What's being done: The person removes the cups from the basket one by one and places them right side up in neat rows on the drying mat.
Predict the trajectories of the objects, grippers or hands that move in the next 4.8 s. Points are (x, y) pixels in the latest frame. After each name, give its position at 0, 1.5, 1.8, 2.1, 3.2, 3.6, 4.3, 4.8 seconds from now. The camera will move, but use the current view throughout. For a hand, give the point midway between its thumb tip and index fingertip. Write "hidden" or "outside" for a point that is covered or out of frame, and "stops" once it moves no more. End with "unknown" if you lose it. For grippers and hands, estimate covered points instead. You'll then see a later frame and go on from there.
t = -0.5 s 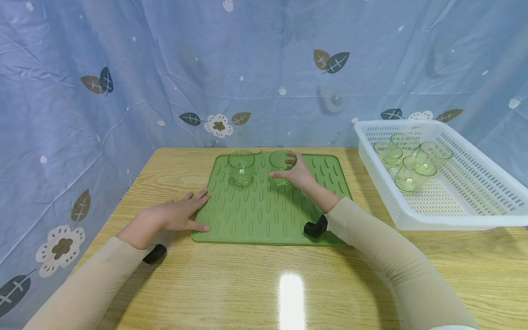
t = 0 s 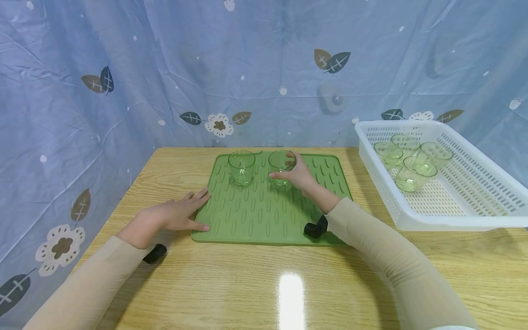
right hand: (280, 162) (305, 162) (322, 165) (342, 156) (402, 125) (408, 143) (415, 162) (417, 171)

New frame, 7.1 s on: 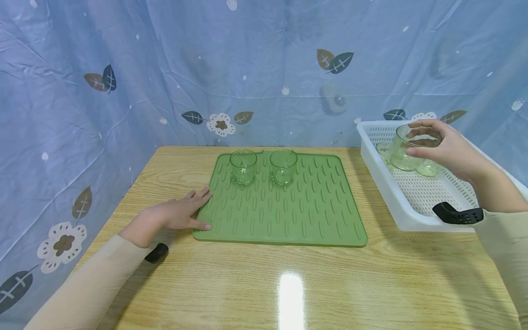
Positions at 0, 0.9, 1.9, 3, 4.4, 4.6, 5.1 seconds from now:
clear green glass cup: (413, 148) (382, 138) (341, 143) (323, 163) (322, 170) stops
right hand: (411, 138) (379, 124) (337, 131) (321, 152) (323, 160) stops

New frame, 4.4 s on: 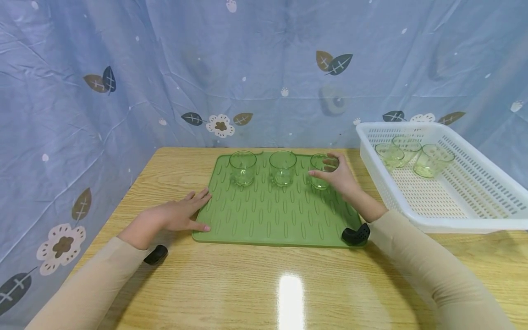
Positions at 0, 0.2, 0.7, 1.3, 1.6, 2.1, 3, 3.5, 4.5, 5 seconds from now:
right hand: (322, 161) (322, 162) (321, 163) (328, 164) (331, 164) (342, 165) (356, 153) (391, 123) (400, 123) (402, 150)

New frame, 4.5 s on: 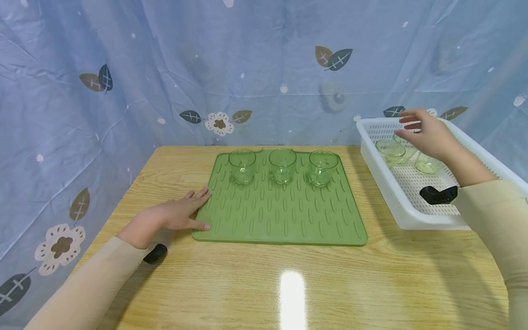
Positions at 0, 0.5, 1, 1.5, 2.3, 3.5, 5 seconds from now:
clear green glass cup: (389, 152) (389, 152) (389, 152) (389, 152) (389, 153) (403, 151) (411, 136)
right hand: (401, 119) (403, 147) (401, 153) (395, 152) (396, 151) (411, 140) (409, 121)

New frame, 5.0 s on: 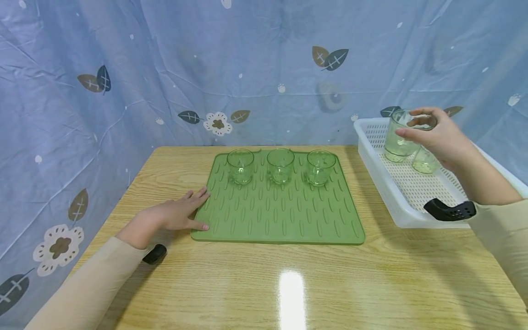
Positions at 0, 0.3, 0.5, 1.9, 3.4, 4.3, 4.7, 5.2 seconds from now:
clear green glass cup: (407, 133) (398, 131) (391, 132) (328, 157) (260, 198) (238, 203) stops
right hand: (404, 119) (394, 119) (389, 120) (322, 150) (254, 193) (233, 198) stops

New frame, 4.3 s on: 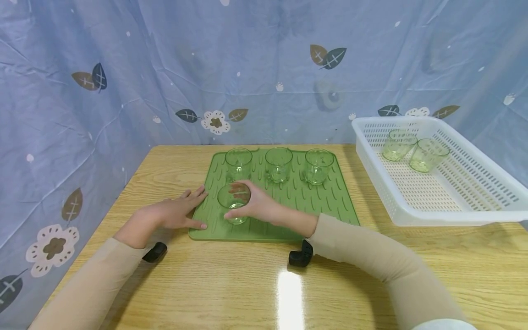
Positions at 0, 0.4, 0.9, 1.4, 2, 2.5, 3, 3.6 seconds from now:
right hand: (230, 198) (229, 198) (231, 198) (243, 197) (275, 188) (310, 161) (346, 128) (397, 107)

